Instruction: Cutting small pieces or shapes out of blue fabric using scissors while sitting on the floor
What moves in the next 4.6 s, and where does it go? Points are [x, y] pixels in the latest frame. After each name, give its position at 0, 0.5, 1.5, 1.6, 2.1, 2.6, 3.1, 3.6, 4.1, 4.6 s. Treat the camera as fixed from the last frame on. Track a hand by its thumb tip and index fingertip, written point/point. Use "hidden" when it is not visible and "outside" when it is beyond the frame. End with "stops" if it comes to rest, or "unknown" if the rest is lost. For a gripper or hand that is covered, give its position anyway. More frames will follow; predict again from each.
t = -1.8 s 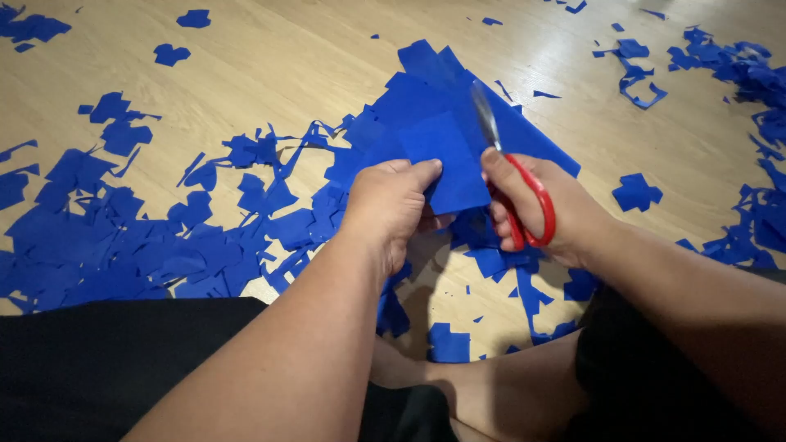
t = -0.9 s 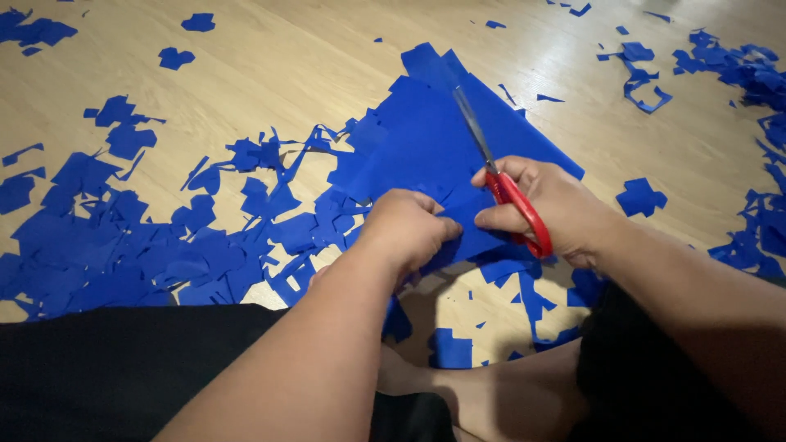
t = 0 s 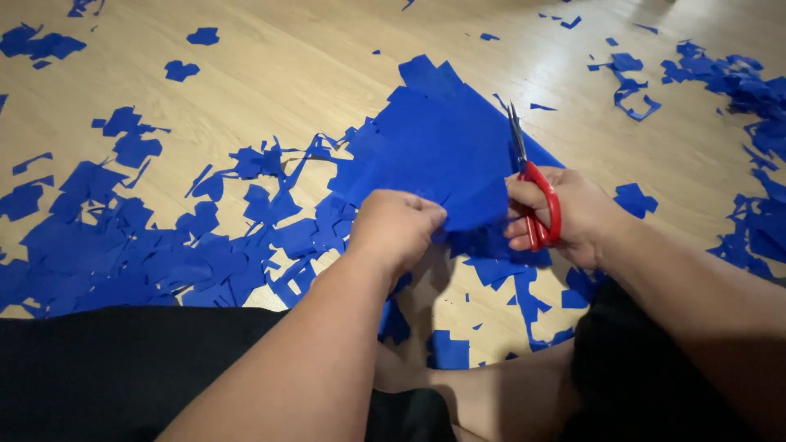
red-handled scissors: [526, 169] [518, 188] [514, 194] [511, 198] [495, 210] [486, 214] [486, 213] [491, 206] [488, 210] [504, 185]
small rectangular blue fabric piece: [475, 209] [469, 212] [464, 224] [467, 230] [466, 230] [463, 242] [463, 242] [465, 247] [466, 251] [474, 240]
left hand: [444, 220]/[445, 222] [449, 235]/[452, 225] [424, 240]/[427, 227] [423, 245]/[436, 237] [435, 248]/[449, 235] [437, 247]/[435, 230] [432, 253]/[429, 236] [432, 252]/[430, 235] [441, 253]/[440, 250] [470, 244]/[467, 259]
right hand: [501, 181]/[504, 188] [487, 222]/[497, 204] [498, 238]/[498, 205] [501, 240]/[498, 208] [496, 250]/[488, 212] [498, 259]/[485, 215] [496, 258]/[483, 212] [495, 249]/[490, 202] [494, 256]/[487, 212] [479, 231]/[481, 199]

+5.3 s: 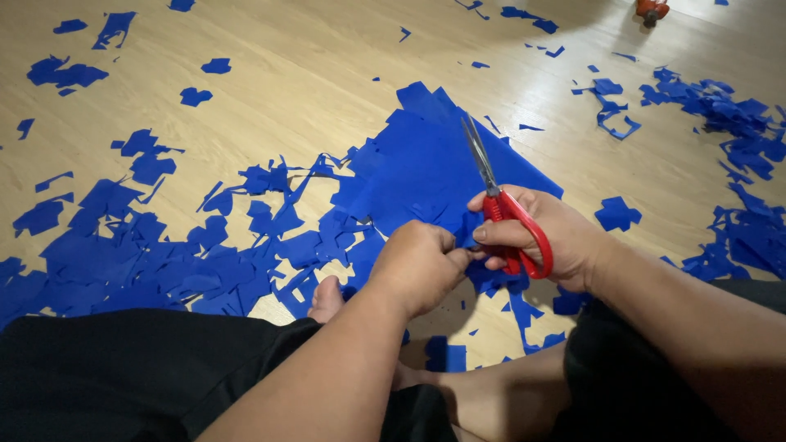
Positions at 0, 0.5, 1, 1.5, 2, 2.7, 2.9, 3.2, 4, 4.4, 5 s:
red-handled scissors: [496, 196] [502, 189] [514, 175] [510, 174] [507, 177] [510, 175] [507, 177] [509, 175] [498, 189] [500, 184] [496, 200]
small rectangular blue fabric piece: [472, 239] [458, 219] [467, 200] [471, 217] [476, 220] [473, 224] [471, 227] [471, 239] [462, 228] [459, 215] [462, 239]
left hand: [465, 252]/[457, 272] [456, 222]/[438, 224] [451, 210]/[448, 206] [457, 228]/[459, 221] [462, 219]/[455, 219] [452, 228]/[459, 228] [455, 230]/[458, 234] [455, 245]/[461, 242] [447, 232]/[453, 231] [446, 221]/[450, 227] [443, 246]/[442, 246]
right hand: [472, 238]/[474, 211] [477, 223]/[480, 200] [480, 207]/[490, 182] [476, 209]/[488, 184] [474, 222]/[486, 186] [478, 216]/[489, 183] [476, 217]/[488, 186] [480, 217]/[490, 182] [473, 229]/[477, 196] [473, 223]/[481, 192] [474, 244]/[477, 209]

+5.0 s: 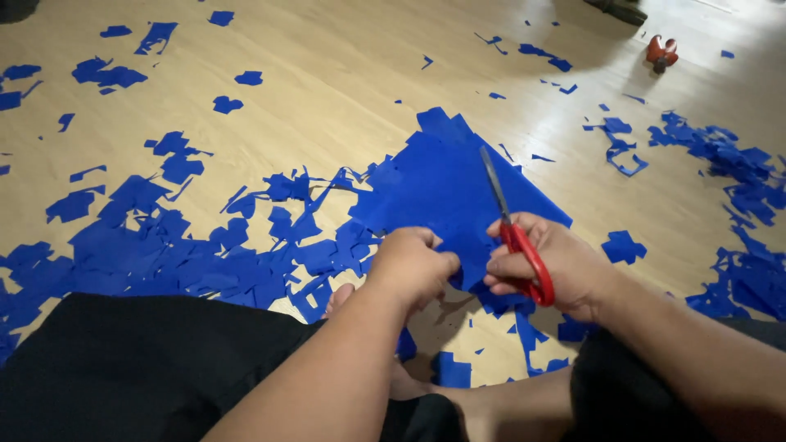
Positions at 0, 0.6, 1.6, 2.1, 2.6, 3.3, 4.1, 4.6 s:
red-handled scissors: [508, 226] [520, 238] [511, 236] [495, 240] [495, 233] [491, 235] [533, 195] [518, 200]
small rectangular blue fabric piece: [473, 260] [484, 283] [477, 281] [470, 282] [469, 274] [468, 276] [487, 229] [485, 241]
notched blue fabric cutout: hidden hidden hidden hidden hidden hidden [444, 207] [461, 222]
left hand: [455, 266]/[453, 266] [468, 291]/[468, 289] [458, 288]/[455, 267] [446, 290]/[448, 275] [439, 300]/[426, 278] [315, 248]/[301, 245] [423, 199]/[413, 192] [440, 205]/[439, 197]
right hand: [485, 267]/[489, 233] [498, 278]/[501, 244] [494, 276]/[498, 240] [480, 279]/[479, 245] [492, 270]/[486, 239] [490, 272]/[482, 241] [511, 229]/[521, 204] [495, 233]/[504, 207]

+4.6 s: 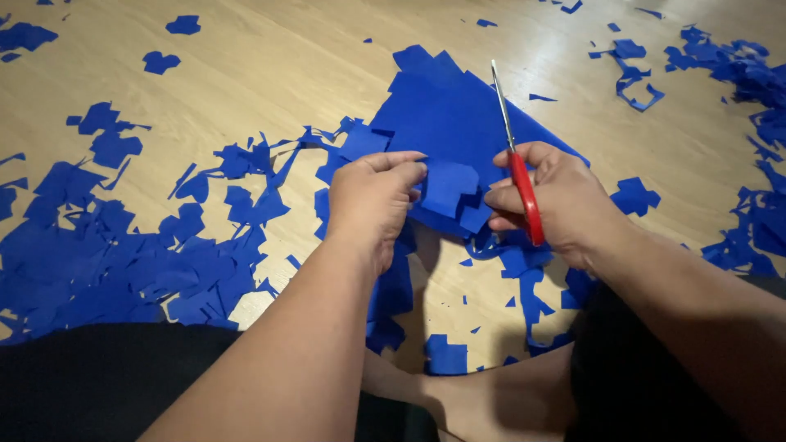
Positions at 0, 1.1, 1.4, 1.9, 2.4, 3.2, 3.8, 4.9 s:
red-handled scissors: [513, 155] [513, 151] [528, 139] [542, 133] [537, 132] [532, 136] [538, 132] [536, 139]
small rectangular blue fabric piece: [476, 206] [475, 201] [476, 190] [485, 176] [480, 177] [472, 183] [473, 176] [478, 190]
notched blue fabric cutout: [447, 185] [462, 191] [449, 188] [461, 184] hidden hidden hidden [434, 181]
left hand: [421, 168]/[420, 158] [447, 182]/[455, 172] [432, 159]/[440, 166] [459, 156]/[459, 170] [461, 175]/[452, 174] [457, 176]/[443, 178] [469, 179]/[455, 179] [417, 197]/[411, 178]
right hand: [487, 197]/[497, 164] [479, 167]/[485, 165] [482, 177]/[501, 151] [491, 162]/[513, 140] [490, 168]/[508, 141] [482, 174]/[505, 147] [490, 171]/[512, 141] [488, 173]/[514, 147]

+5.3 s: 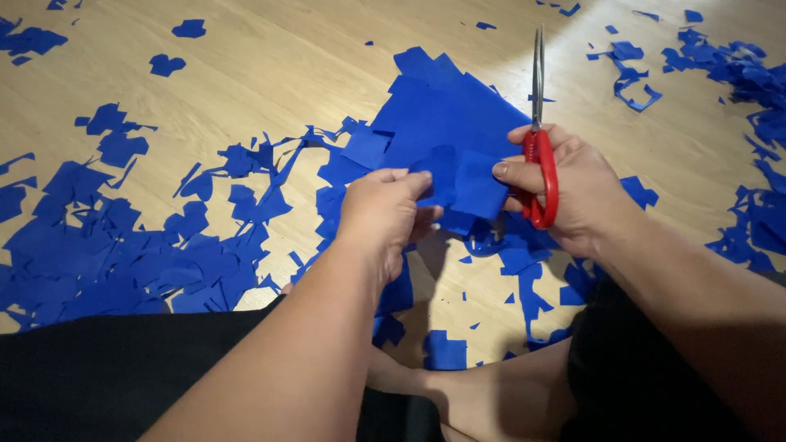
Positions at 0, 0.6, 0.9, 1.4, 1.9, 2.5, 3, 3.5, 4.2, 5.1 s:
red-handled scissors: [537, 133] [526, 137] [506, 153] [524, 139] [551, 127] [487, 154] [459, 148] [473, 126] [567, 148] [536, 146]
small rectangular blue fabric piece: [479, 184] [454, 176] [458, 183] [468, 173] [469, 172] [461, 181] [442, 189] [441, 187] [476, 167] [459, 191]
notched blue fabric cutout: [436, 176] [423, 177] [437, 177] [443, 161] [439, 172] [425, 176] [413, 192] [416, 180] [415, 156] [438, 167]
left hand: [431, 176]/[423, 176] [432, 164]/[417, 168] [442, 167]/[431, 170] [451, 159]/[434, 158] [445, 167]/[431, 165] [418, 194]/[408, 181] [403, 208]/[409, 189] [412, 174]/[403, 174] [412, 154]/[396, 154] [421, 151]/[413, 157]
right hand: [491, 169]/[512, 140] [476, 171]/[507, 134] [469, 190]/[495, 145] [480, 171]/[505, 140] [514, 140]/[528, 143] [470, 185]/[483, 159] [439, 179]/[462, 155] [444, 168]/[462, 140] [501, 179]/[535, 150] [493, 172]/[531, 136]

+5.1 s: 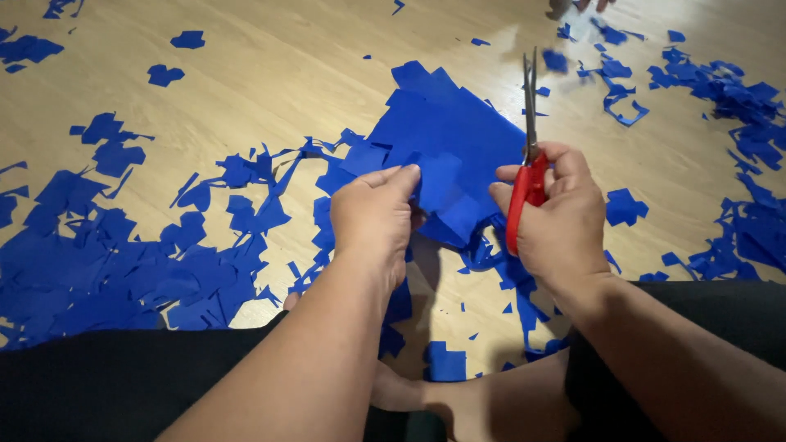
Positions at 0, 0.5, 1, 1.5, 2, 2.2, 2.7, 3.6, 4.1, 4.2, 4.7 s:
red-handled scissors: [532, 160] [519, 170] [471, 205] [460, 212] [460, 211] [474, 202] [499, 178] [516, 163] [471, 198] stops
small rectangular blue fabric piece: [457, 203] [452, 201] [430, 183] [431, 185] [431, 187] [432, 183] [447, 173] [460, 225] [439, 207] stops
notched blue fabric cutout: [436, 179] [444, 187] [409, 166] [412, 166] [415, 165] [416, 164] [434, 163] [443, 190] [421, 172] stops
left hand: [420, 164]/[411, 169] [432, 175]/[421, 172] [399, 152]/[385, 151] [400, 150]/[386, 153] [402, 153]/[388, 155] [401, 151]/[389, 151] [426, 155]/[417, 155] [444, 183]/[432, 188] [418, 166]/[411, 179] stops
right hand: [490, 185]/[527, 150] [476, 191]/[501, 167] [447, 211]/[448, 226] [436, 222]/[439, 239] [434, 217]/[442, 243] [450, 195]/[454, 235] [451, 205]/[466, 182] [477, 179]/[487, 173] [446, 208]/[452, 224] [443, 208]/[453, 228] [445, 203]/[461, 234]

